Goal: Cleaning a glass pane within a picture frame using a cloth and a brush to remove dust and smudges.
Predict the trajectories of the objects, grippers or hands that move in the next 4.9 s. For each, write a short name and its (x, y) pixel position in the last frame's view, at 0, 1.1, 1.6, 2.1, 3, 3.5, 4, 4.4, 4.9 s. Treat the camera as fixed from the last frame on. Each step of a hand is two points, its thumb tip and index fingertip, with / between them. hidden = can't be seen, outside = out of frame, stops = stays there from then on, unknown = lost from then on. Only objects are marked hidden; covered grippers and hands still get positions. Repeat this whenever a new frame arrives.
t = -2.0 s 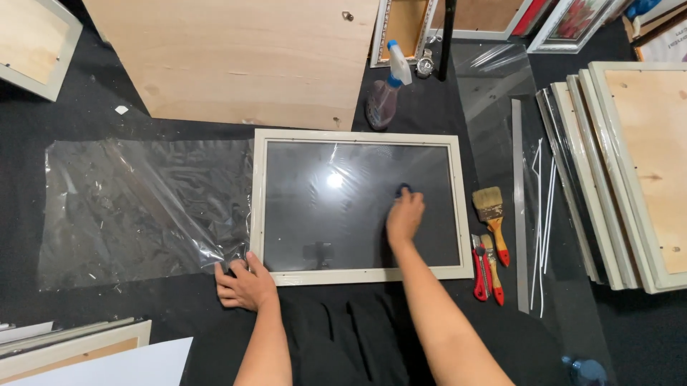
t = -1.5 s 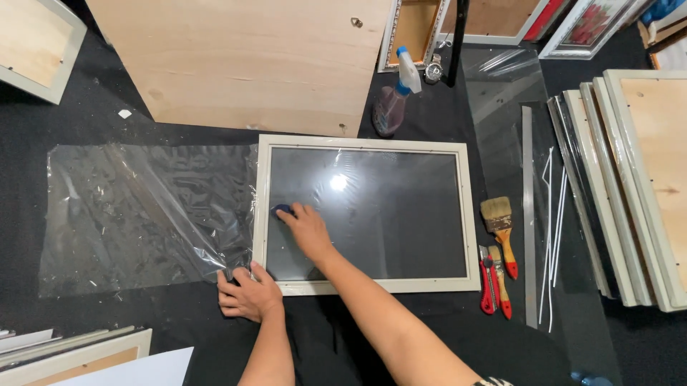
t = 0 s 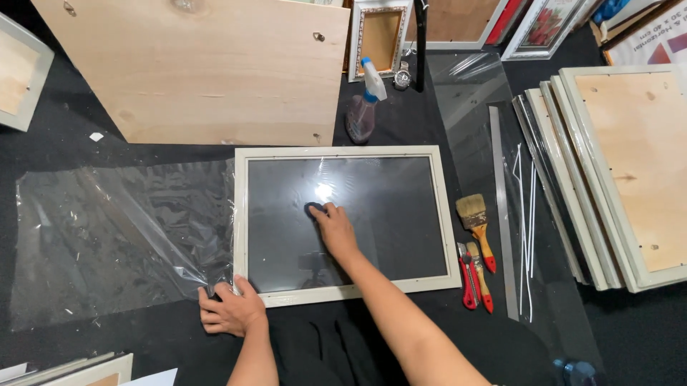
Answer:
dark blue cleaning cloth: (315, 209) (351, 215) (323, 198) (392, 184) (389, 178) (252, 191) (261, 186) (397, 167) (428, 164)
right hand: (321, 222)/(311, 208) (356, 227)/(348, 212) (322, 212)/(317, 196) (396, 193)/(392, 178) (386, 185)/(387, 176) (256, 208)/(251, 189) (270, 200)/(260, 185) (400, 178)/(395, 163) (432, 172)/(429, 159)

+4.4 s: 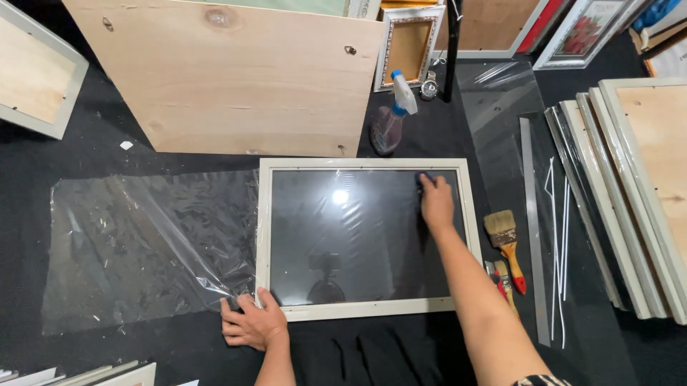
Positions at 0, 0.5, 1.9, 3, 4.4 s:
dark blue cleaning cloth: (423, 179) (455, 175) (304, 169) (456, 186) (449, 225)
right hand: (427, 190)/(421, 175) (459, 185)/(456, 171) (302, 186)/(301, 175) (459, 194)/(459, 178) (442, 233)/(451, 219)

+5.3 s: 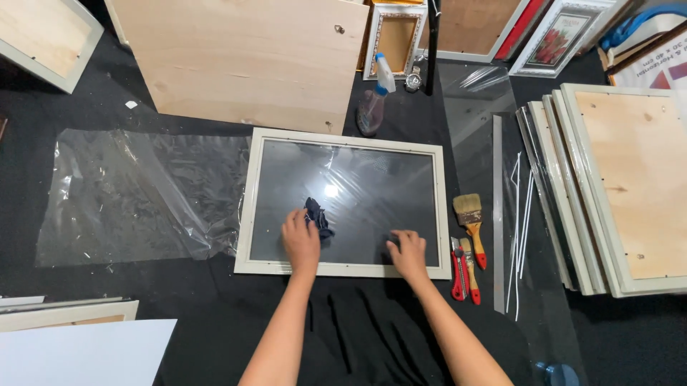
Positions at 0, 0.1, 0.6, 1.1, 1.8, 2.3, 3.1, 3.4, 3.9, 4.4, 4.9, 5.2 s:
dark blue cleaning cloth: (317, 218) (323, 217) (274, 213) (261, 210) (286, 243) (289, 252) (342, 258) (312, 253) (381, 257) (404, 257) (388, 256) (432, 259)
left hand: (310, 224)/(305, 211) (333, 226)/(324, 210) (270, 230)/(275, 218) (259, 226)/(261, 213) (274, 252)/(284, 252) (289, 255)/(289, 260) (340, 263)/(341, 264) (305, 269)/(310, 261) (371, 260)/(378, 262) (397, 259)/(401, 262) (381, 261)/(389, 261) (426, 258)/(430, 261)
right hand: (387, 243)/(392, 232) (414, 249)/(420, 238) (441, 253)/(453, 244) (439, 254)/(448, 247) stops

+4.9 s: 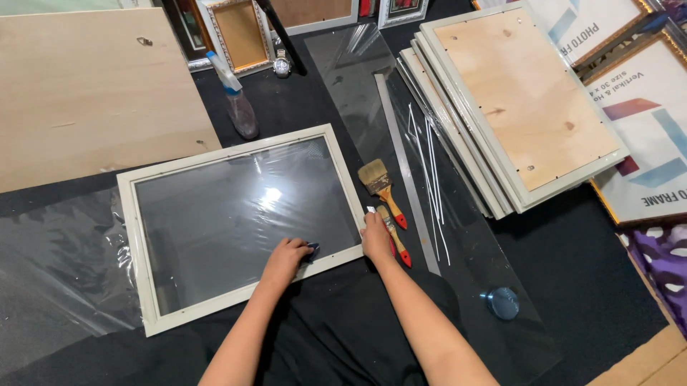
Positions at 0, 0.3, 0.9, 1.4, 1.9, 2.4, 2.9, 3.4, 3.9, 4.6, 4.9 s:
dark blue cleaning cloth: (309, 250) (356, 235) (354, 237) (354, 235) (334, 242) (342, 212) (330, 190) (329, 183) (323, 171) (316, 138) (282, 144)
left hand: (304, 257)/(312, 254) (350, 237)/(355, 238) (348, 246)/(356, 246) (352, 244)/(359, 244) (332, 249)/(340, 248) (343, 219)/(350, 218) (326, 196)/(337, 193) (326, 192)/(336, 186) (324, 180)/(331, 171) (317, 146)/(320, 131) (283, 152)/(288, 140)

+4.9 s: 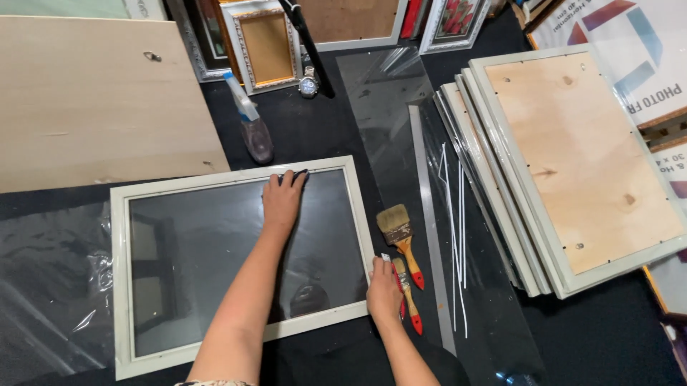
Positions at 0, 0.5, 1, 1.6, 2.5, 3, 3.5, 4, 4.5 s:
dark blue cleaning cloth: (296, 176) (184, 195) (132, 203) (213, 192) (309, 179) (342, 176) (210, 193) (133, 212) (133, 200)
left hand: (296, 184)/(303, 172) (178, 209)/(189, 190) (138, 216)/(133, 206) (232, 224)/(212, 188) (317, 184)/(313, 175) (344, 187)/(345, 170) (212, 208)/(212, 187) (142, 222)/(134, 213) (141, 212)/(128, 198)

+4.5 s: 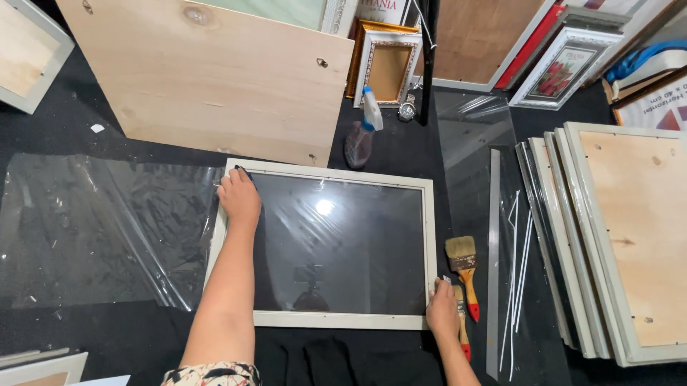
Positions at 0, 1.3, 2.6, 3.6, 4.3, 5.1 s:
dark blue cleaning cloth: (240, 172) (226, 258) (244, 292) (262, 305) (271, 296) (340, 302)
left hand: (243, 184)/(238, 169) (230, 265)/(229, 258) (238, 302)/(246, 294) (259, 303)/(267, 306) (263, 304)/(273, 302) (335, 308)/(343, 309)

